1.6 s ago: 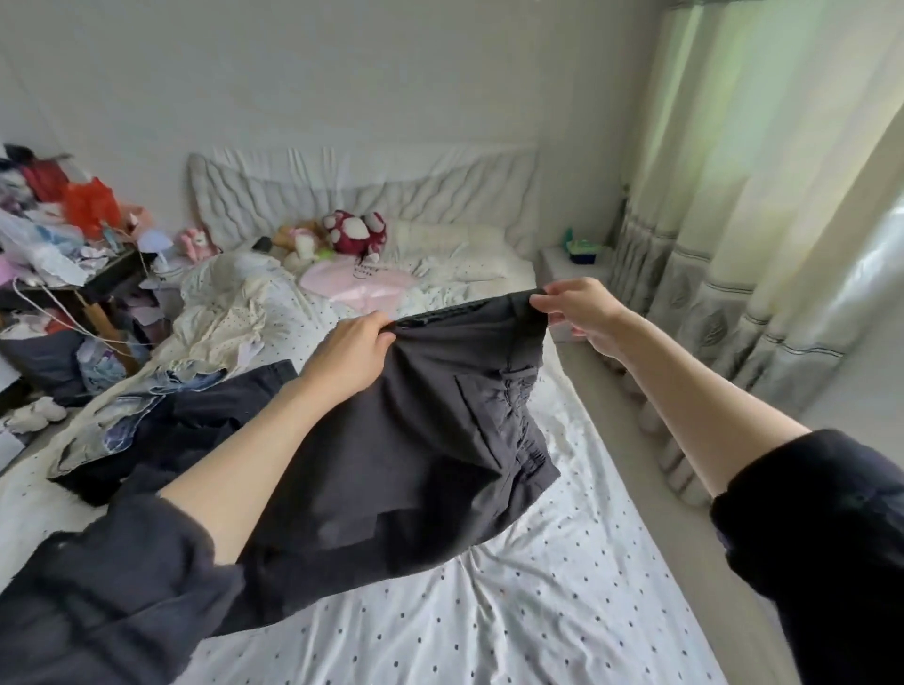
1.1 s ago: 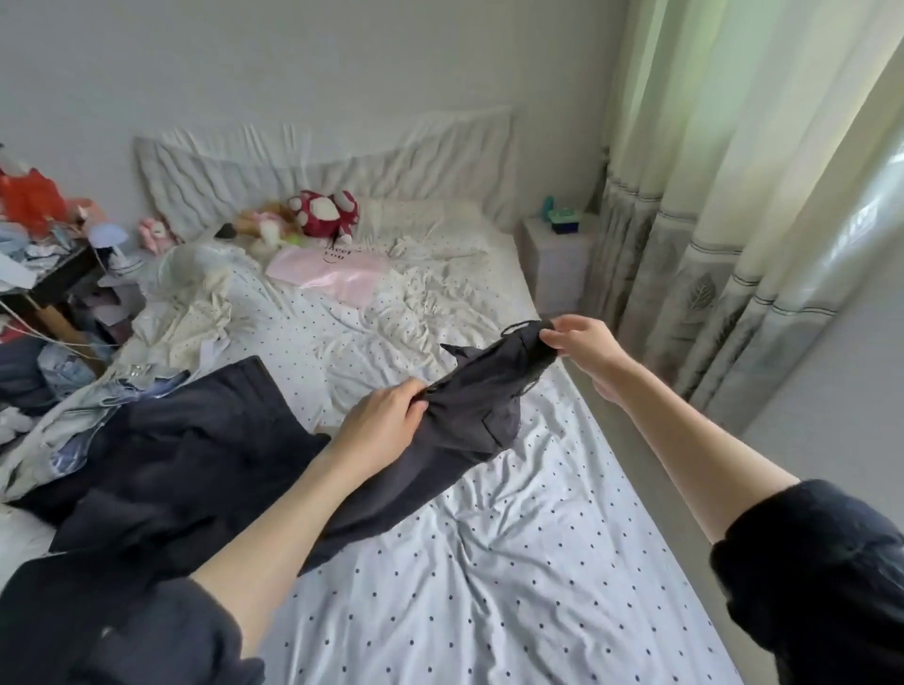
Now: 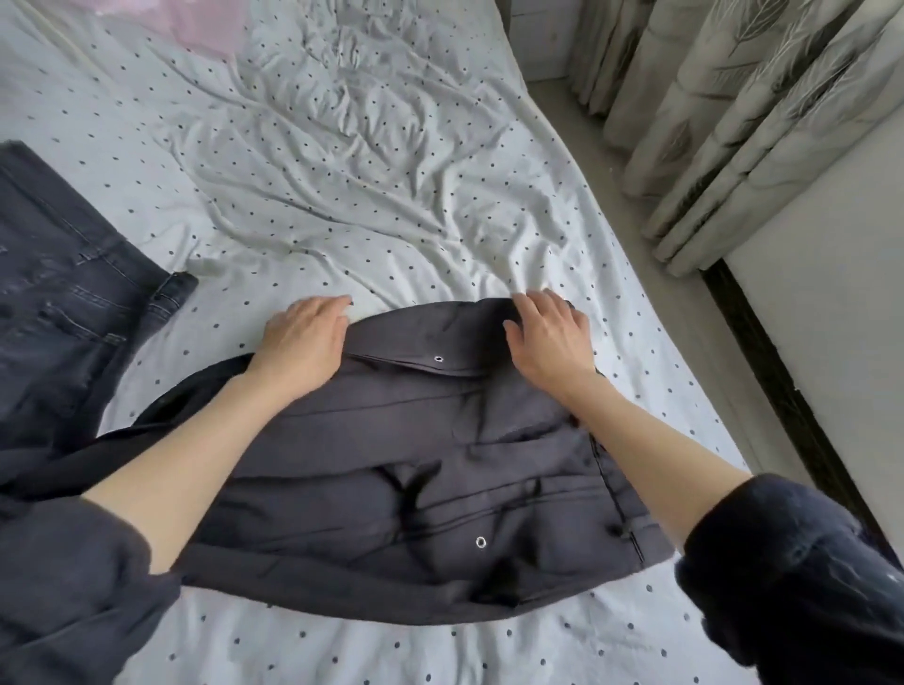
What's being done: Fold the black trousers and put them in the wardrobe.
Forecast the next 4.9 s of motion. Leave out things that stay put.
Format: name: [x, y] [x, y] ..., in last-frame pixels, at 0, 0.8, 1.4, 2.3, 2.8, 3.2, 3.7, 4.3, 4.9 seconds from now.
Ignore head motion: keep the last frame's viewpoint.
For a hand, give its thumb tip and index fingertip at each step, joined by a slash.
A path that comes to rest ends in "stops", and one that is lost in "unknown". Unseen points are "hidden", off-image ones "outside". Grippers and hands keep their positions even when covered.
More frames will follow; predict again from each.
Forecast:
black trousers: [410, 473] [416, 409] [401, 397] [280, 498] [284, 500] [270, 504] [245, 525] [212, 523] [266, 530]
left hand: [338, 318]/[344, 298] [386, 250]/[357, 231] [134, 491]/[126, 438] outside outside outside outside outside outside
right hand: [510, 318]/[516, 290] [535, 264]/[555, 266] [329, 430]/[351, 379] outside outside/[109, 667] outside/[13, 608] outside outside outside

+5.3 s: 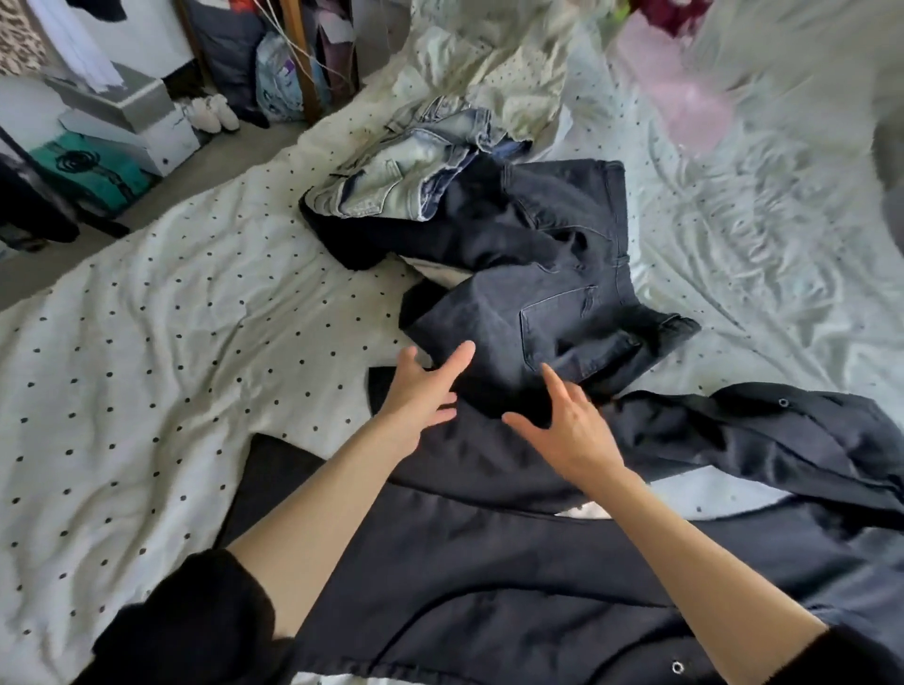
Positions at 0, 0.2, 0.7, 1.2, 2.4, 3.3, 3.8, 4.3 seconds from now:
black trousers: [607, 544] [607, 544] [607, 544] [607, 544] [653, 430] [689, 533] stops
dark gray jeans: [537, 268] [535, 258] [527, 251] [519, 244] stops
left hand: [469, 346]/[427, 347] [462, 311]/[442, 293] [452, 266]/[434, 231] [445, 363]/[438, 332] [380, 317]/[366, 300] [450, 372]/[457, 346] [698, 610]/[731, 596] outside/[818, 647]
right hand: [505, 414]/[545, 363] [505, 378]/[506, 344] [491, 311]/[484, 274] [480, 363]/[495, 323] [526, 356]/[529, 331] [538, 458]/[541, 414] outside/[837, 647] outside

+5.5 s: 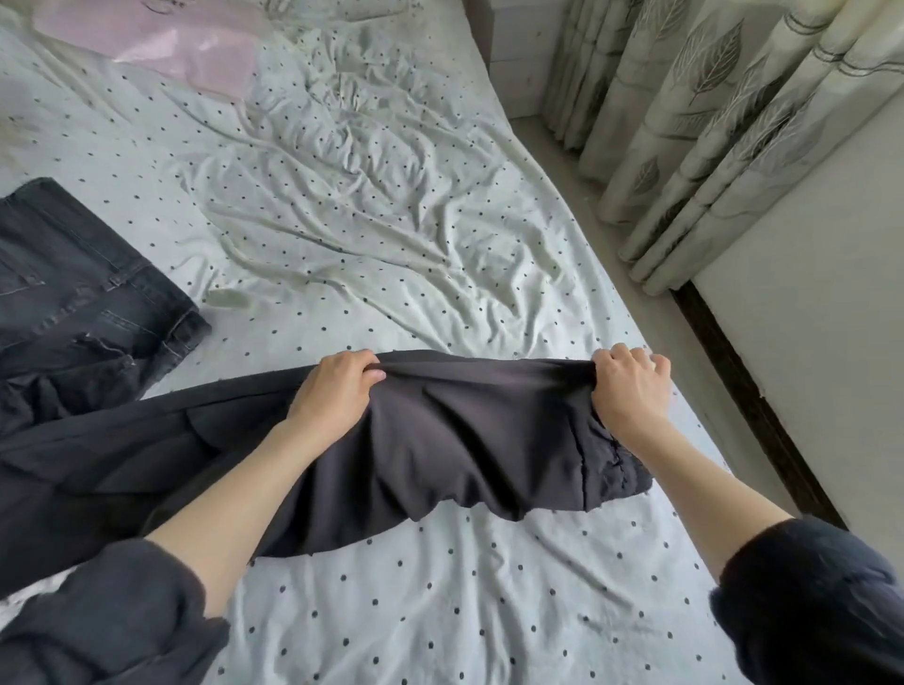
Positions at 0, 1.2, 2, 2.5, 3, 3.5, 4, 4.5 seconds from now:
black trousers: [381, 445] [353, 448] [353, 448] [297, 456] [279, 455] [293, 469] [297, 480] [311, 483]
left hand: [377, 363]/[371, 371] [408, 407]/[404, 370] [118, 603]/[88, 554] outside outside outside outside outside
right hand: [614, 378]/[603, 366] [502, 406]/[502, 373] [198, 517]/[189, 461] [52, 547]/[68, 534] [24, 427]/[51, 423] [6, 566]/outside outside [46, 478]/[60, 474]

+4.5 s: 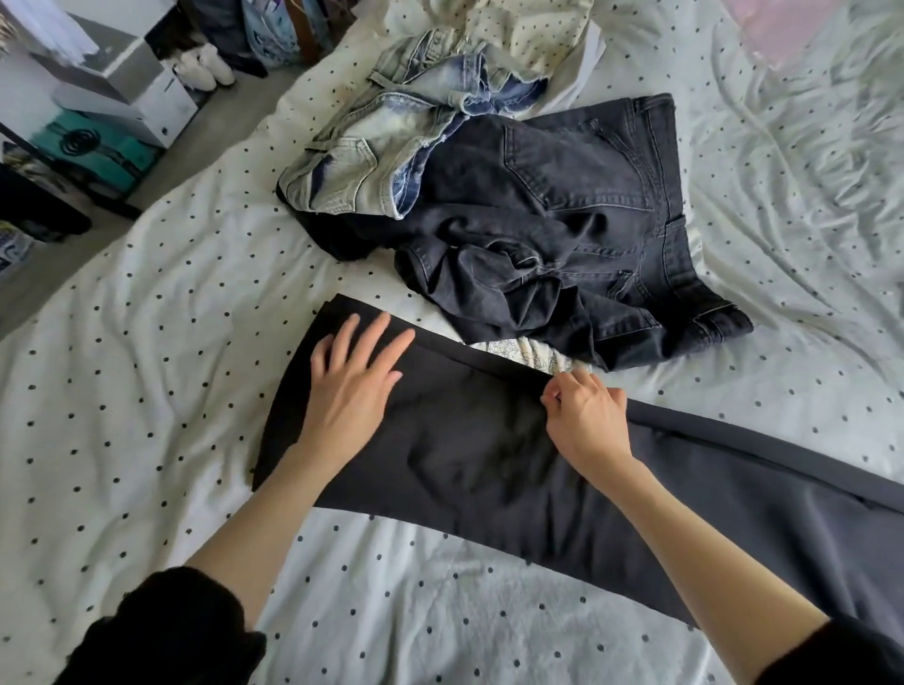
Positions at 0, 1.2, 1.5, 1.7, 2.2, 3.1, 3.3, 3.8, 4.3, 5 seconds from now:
black trousers: [636, 494] [617, 496] [591, 487] [591, 487] [591, 487] [617, 475] [662, 486] [661, 483] [662, 485] [640, 479]
left hand: [391, 372]/[397, 332] [698, 487]/[698, 438] [692, 475]/[699, 431] [645, 462]/[646, 416] [352, 384]/[329, 344] [382, 400]/[397, 392] [525, 452]/[537, 423] [445, 431]/[434, 400] [460, 418]/[453, 419] [450, 435]/[447, 429]
right hand: [551, 390]/[549, 388] [804, 443]/[816, 481] [771, 457]/[783, 429] [696, 490]/[718, 447] [446, 481]/[444, 430] [511, 429]/[507, 388] [614, 439]/[604, 413] [549, 516]/[547, 474] [580, 495]/[569, 446] [612, 386]/[610, 384]

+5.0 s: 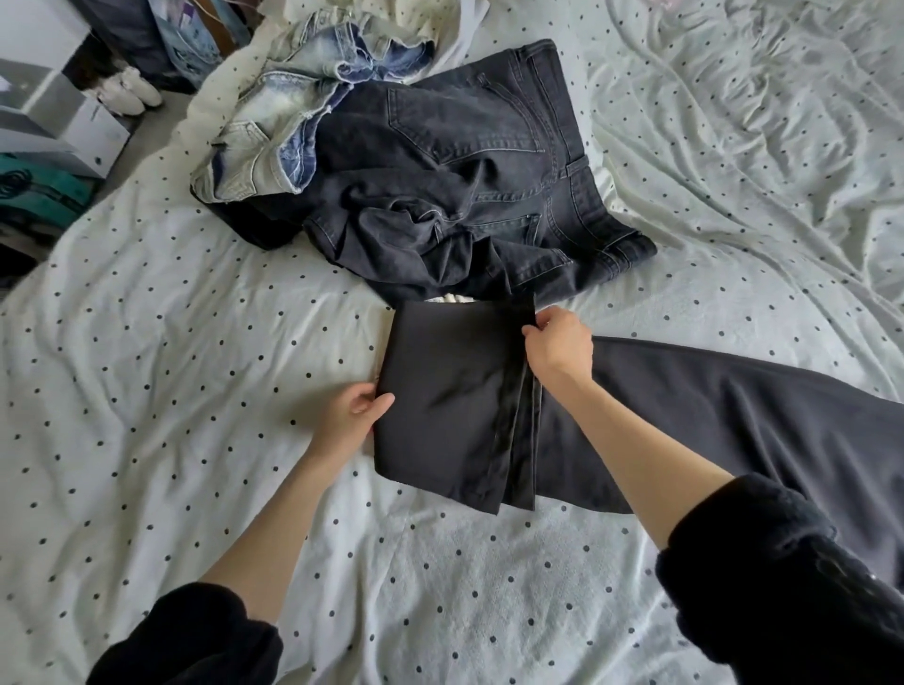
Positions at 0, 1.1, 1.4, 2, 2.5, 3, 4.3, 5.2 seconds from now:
black trousers: [607, 424] [705, 445] [689, 446] [711, 446] [719, 458] [706, 464] [703, 473] [671, 456]
left hand: [388, 395]/[386, 390] [677, 440]/[678, 406] [553, 407]/[531, 388] [681, 417]/[686, 377] [897, 486]/[869, 435] [760, 455]/[736, 435] outside/[853, 452] outside
right hand: [532, 324]/[532, 323] [716, 433]/[705, 428] [715, 430]/[703, 429] [738, 425]/[698, 408] outside/[899, 492] [898, 493]/[892, 456] outside outside

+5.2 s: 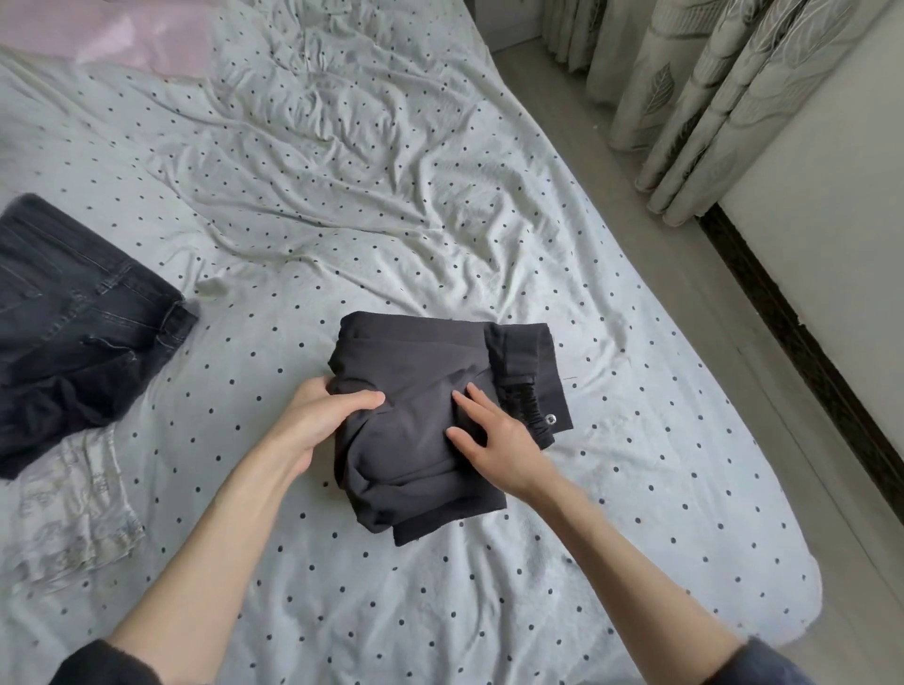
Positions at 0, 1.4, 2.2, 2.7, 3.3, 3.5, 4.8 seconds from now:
black trousers: [438, 417] [454, 417] [460, 511] outside hidden hidden hidden
left hand: [385, 392]/[377, 385] [387, 399]/[384, 393] [376, 469]/[392, 440] outside unknown
right hand: [446, 427]/[451, 384] [518, 385]/[533, 392] [571, 508]/[593, 535] unknown

